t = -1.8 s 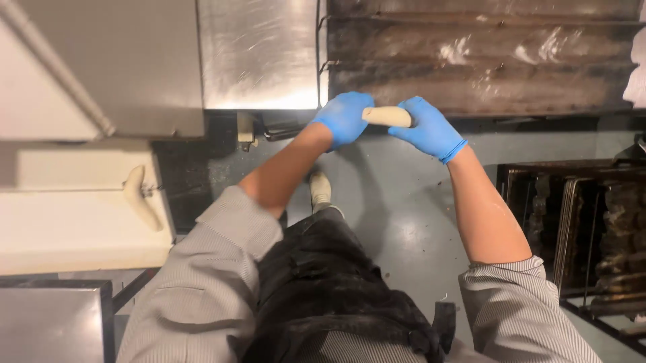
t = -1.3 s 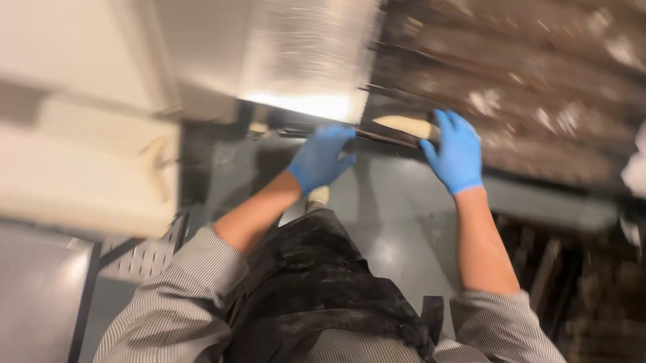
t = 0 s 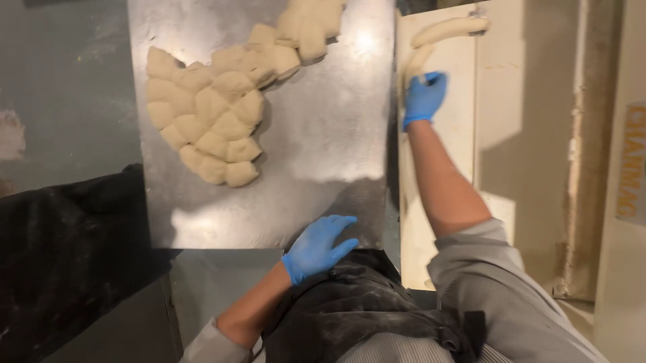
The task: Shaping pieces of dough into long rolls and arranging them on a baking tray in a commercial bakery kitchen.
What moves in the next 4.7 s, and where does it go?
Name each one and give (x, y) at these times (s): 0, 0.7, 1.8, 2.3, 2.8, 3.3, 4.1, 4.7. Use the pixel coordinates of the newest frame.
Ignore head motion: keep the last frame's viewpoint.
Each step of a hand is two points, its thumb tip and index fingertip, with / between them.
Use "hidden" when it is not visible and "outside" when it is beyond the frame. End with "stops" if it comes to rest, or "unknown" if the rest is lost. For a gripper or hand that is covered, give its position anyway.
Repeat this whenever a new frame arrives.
tapered dough roll: (417, 64) (329, 156) (314, 230) (326, 169) (334, 224) outside outside outside
left hand: (353, 241)/(351, 217) (317, 148)/(317, 140) (297, 261)/(307, 222) (321, 171)/(316, 129) (350, 218)/(349, 230) outside outside outside
right hand: (415, 77)/(424, 79) (338, 125)/(340, 120) (317, 254)/(331, 217) (365, 131)/(392, 107) (425, 336)/(445, 326) outside outside outside

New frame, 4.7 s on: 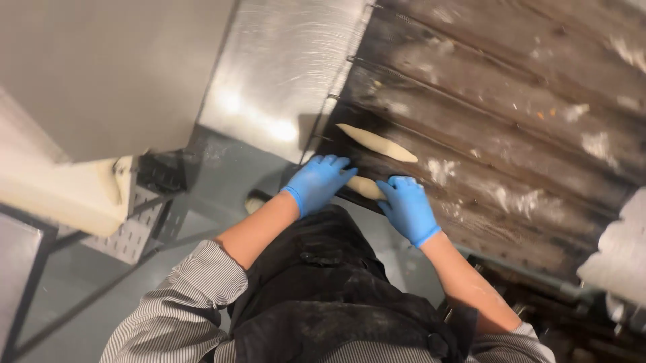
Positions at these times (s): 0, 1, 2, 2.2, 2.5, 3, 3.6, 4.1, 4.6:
tapered dough roll: (365, 188) hidden hidden hidden (260, 222) stops
pale dough piece: hidden hidden (8, 236) (4, 237) outside outside hidden hidden hidden
left hand: (332, 190)/(349, 173) (63, 358)/(60, 345) outside outside outside outside outside outside outside
right hand: (377, 202)/(375, 182) (37, 274)/(44, 268) outside outside outside unknown

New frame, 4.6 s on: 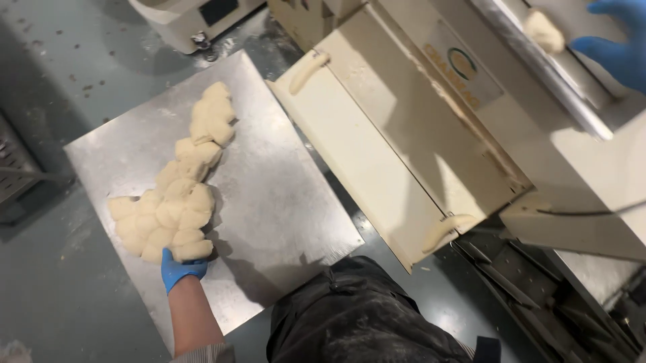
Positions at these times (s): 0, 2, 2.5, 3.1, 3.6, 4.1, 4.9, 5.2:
pale dough piece: hidden (258, 219) (362, 232) (445, 168) (549, 34) hidden hidden hidden
pale dough piece: hidden hidden (205, 256) (188, 241) (184, 235) (265, 241) hidden hidden
left hand: (178, 238)/(169, 246) (267, 222)/(248, 212) (367, 236)/(345, 201) (199, 230)/(193, 229) (186, 222)/(181, 225) (270, 252)/(258, 243) (250, 252)/(238, 236) (250, 260)/(240, 246)

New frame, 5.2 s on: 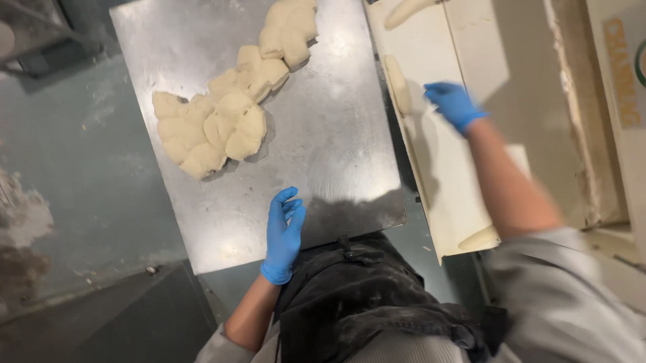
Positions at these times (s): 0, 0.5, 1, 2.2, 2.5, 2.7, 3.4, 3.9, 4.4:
pale dough piece: (398, 85) (383, 81) (328, 144) (326, 170) (337, 193) (335, 207) (346, 154) outside outside
left hand: (300, 210)/(291, 191) (286, 207)/(281, 189) (317, 109)/(311, 89) (335, 170)/(301, 132) (330, 231)/(331, 195) (314, 242)/(330, 216) (335, 158)/(333, 141) outside outside
right hand: (426, 94)/(426, 87) (381, 92)/(391, 81) (329, 92)/(338, 85) (328, 158)/(351, 117) (333, 203)/(335, 167) (338, 224)/(334, 191) (444, 243)/(460, 229) outside outside

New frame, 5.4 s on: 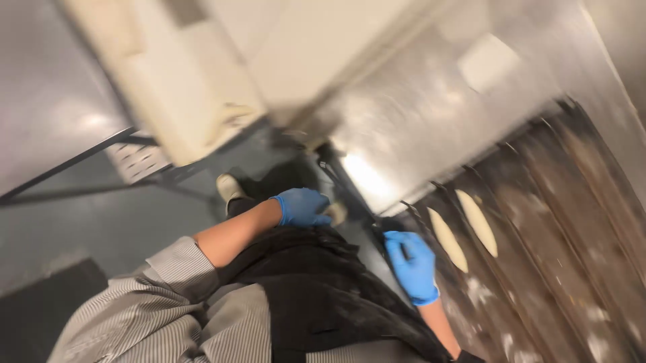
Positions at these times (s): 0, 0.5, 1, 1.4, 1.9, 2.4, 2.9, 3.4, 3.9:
pale dough piece: hidden outside (145, 28) outside (16, 53) (30, 69) (46, 104) (40, 75) (219, 193)
left hand: (326, 224)/(321, 212) (125, 177)/(130, 158) (43, 150)/(49, 135) (6, 121)/(10, 101) (43, 57)/(21, 33) (21, 34)/outside (68, 125)/(46, 89) (48, 94)/(40, 81) (219, 200)/(230, 194)
right hand: (395, 237)/(396, 235) (183, 86)/(190, 93) (141, 38)/(148, 22) (3, 31)/outside (38, 52)/(33, 29) (28, 41)/(38, 1) (53, 114)/(52, 75) (73, 69)/(72, 33) (207, 203)/(226, 189)

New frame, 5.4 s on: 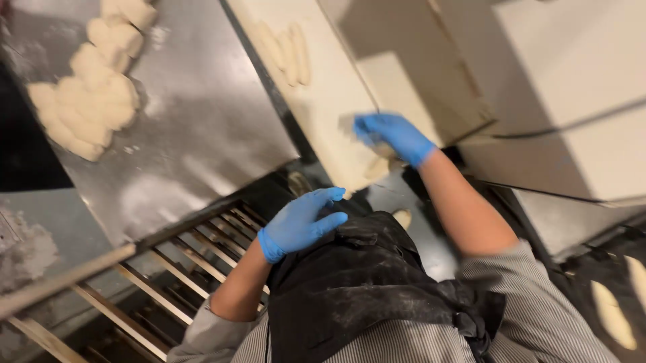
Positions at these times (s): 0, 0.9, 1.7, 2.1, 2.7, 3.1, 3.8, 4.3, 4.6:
pale dough piece: (289, 58) (317, 81) outside outside outside outside outside outside hidden
pale dough piece: (301, 53) (329, 73) (390, 30) (368, 90) (386, 64) (383, 71) (383, 89) (523, 331) outside
left hand: (343, 218)/(342, 191) (262, 138)/(270, 144) (345, 9)/outside (358, 97)/(373, 73) (386, 65)/(396, 30) (386, 65)/(395, 34) (366, 96)/(370, 97) (515, 325)/(532, 329) outside
right hand: (367, 120)/(358, 126) (332, 65)/(333, 61) (396, 47)/(408, 43) (361, 98)/(384, 85) (382, 80)/(408, 75) (391, 82)/(399, 86) (380, 202)/(398, 198) (491, 342)/(503, 338) outside

